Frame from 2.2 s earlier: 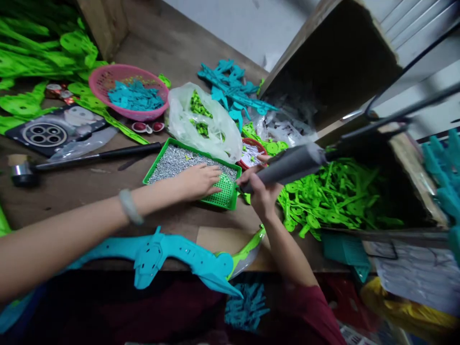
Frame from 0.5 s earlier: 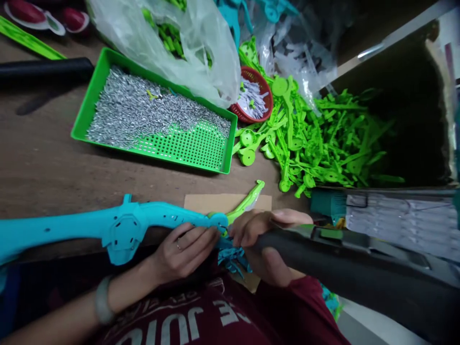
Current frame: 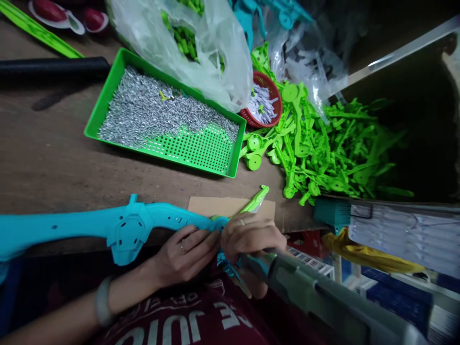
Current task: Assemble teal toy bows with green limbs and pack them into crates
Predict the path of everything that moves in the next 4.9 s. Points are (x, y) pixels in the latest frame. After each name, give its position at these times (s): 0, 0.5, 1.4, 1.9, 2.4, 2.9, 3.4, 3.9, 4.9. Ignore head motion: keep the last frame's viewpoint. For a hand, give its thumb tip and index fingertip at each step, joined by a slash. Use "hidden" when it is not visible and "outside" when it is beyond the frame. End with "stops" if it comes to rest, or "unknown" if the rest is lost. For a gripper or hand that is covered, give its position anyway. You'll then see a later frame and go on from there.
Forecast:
grey electric screwdriver: (323, 297) (313, 96) (327, 233) (336, 333) (379, 111) (294, 76) (345, 256) (319, 169) (293, 81)
teal toy bow with green limbs: (129, 230) (134, 226) (137, 226) (136, 229) (148, 224) (145, 218) (143, 220) (143, 224) (157, 224)
left hand: (210, 253)/(217, 250) (215, 244)/(227, 232) (220, 240)/(234, 226) (221, 243)/(234, 226) (224, 238)/(239, 221) (185, 227)/(198, 214) (188, 217)/(197, 203) (183, 217)/(196, 203) (166, 242)/(168, 207)
right hand: (240, 296)/(242, 257) (262, 97)/(270, 85) unknown

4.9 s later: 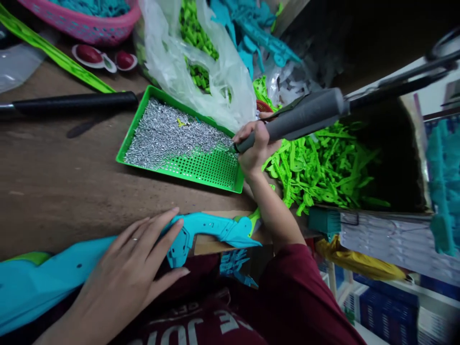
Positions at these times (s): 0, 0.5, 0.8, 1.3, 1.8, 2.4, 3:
grey electric screwdriver: (295, 120) (287, 184) (279, 261) (295, 121) (291, 119) (352, 223) (289, 117)
teal toy bow with green limbs: (176, 240) (173, 243) (174, 241) (194, 237) (192, 235) (189, 240) (193, 237)
left hand: (184, 257)/(185, 223) (187, 258)/(182, 220) (189, 261)/(181, 220) (207, 252)/(199, 223) (176, 264)/(178, 232) (147, 263)/(153, 237) (146, 263)/(152, 234)

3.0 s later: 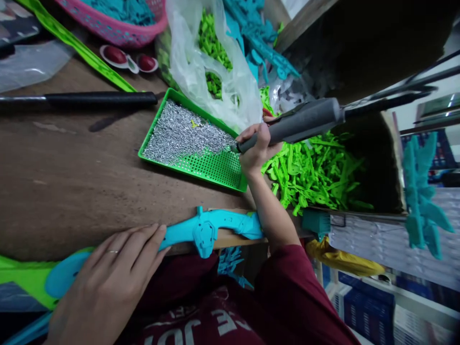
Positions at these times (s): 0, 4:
teal toy bow with green limbs: (203, 231) (188, 252)
left hand: (160, 255)/(165, 227) (75, 306)/(84, 309)

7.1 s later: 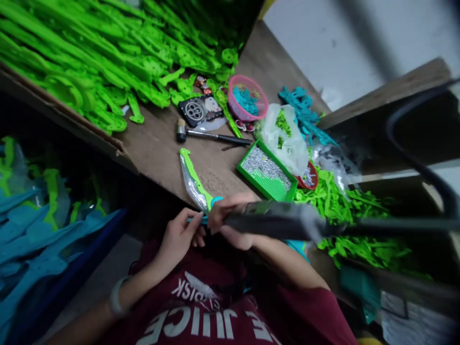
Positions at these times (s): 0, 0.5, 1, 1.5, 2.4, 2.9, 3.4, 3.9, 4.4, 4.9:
grey electric screwdriver: (270, 220) (357, 214) (378, 229) (372, 227) (393, 233) (393, 226) (404, 229) (397, 232) (394, 237) (384, 238)
teal toy bow with green limbs: (248, 225) (264, 220) (268, 218) (261, 219) stops
left hand: (197, 217)/(197, 222) (259, 222)/(253, 209) (272, 228)/(275, 215) (269, 221)/(269, 211) (265, 221)/(269, 210) (267, 221)/(271, 209) (268, 223)/(270, 210) (273, 229)/(279, 221) (283, 225)/(313, 206) (260, 238)/(267, 213)
right hand: (220, 230)/(222, 207) (337, 208)/(341, 206) (350, 218)/(355, 217) (346, 218)/(349, 213) (361, 229)/(359, 220) (364, 224)/(359, 212) (425, 247)/(361, 208) (411, 250)/(357, 212) (411, 252)/(352, 214) (411, 253)/(352, 218)

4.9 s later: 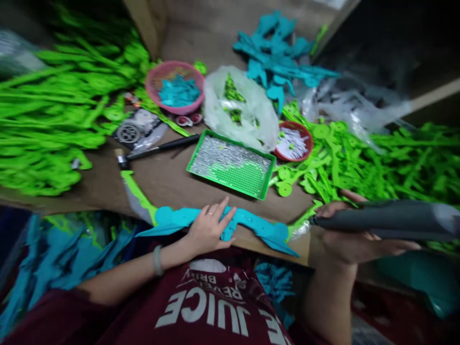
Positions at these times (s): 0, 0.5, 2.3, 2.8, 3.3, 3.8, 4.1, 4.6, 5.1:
grey electric screwdriver: (388, 220) (373, 205) (358, 266) (362, 269) (368, 271) (459, 273) (357, 218) (363, 207) (322, 261)
left hand: (232, 238)/(234, 210) (232, 243)/(236, 215) (269, 248)/(269, 227) (269, 249)/(270, 228) (269, 246)/(270, 228) (262, 192)/(258, 193) (251, 186)/(248, 182) (235, 167)/(234, 163) (237, 240)/(247, 224)
right hand: (431, 245)/(342, 194) (408, 225)/(333, 186) (313, 241)/(316, 230) (312, 245)/(317, 230) (314, 242)/(318, 235) (338, 223)/(330, 198) (293, 202)/(293, 184) (305, 187)/(303, 180) (279, 235)/(284, 226)

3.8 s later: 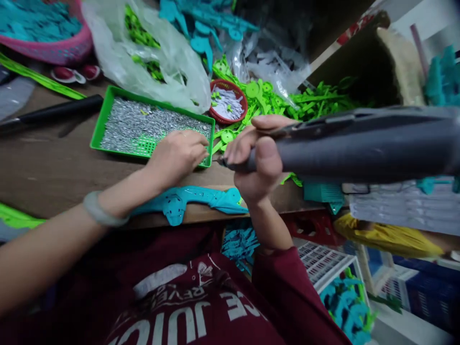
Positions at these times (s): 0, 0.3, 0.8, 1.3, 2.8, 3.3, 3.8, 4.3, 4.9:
grey electric screwdriver: (345, 149) (275, 134) (277, 118) (262, 199) hidden (231, 182) (222, 181) (330, 203) (303, 217)
left hand: (204, 156)/(201, 160) (189, 151)/(189, 151) (165, 132)/(167, 132) (192, 217)/(199, 197) (175, 213)/(174, 193) (175, 217)/(176, 192) (182, 208)/(184, 190) (182, 176)/(186, 168) (209, 211)/(221, 197)
right hand: (257, 140)/(254, 129) (215, 134)/(219, 123) (225, 114)/(226, 114) (224, 191)/(228, 182) unknown

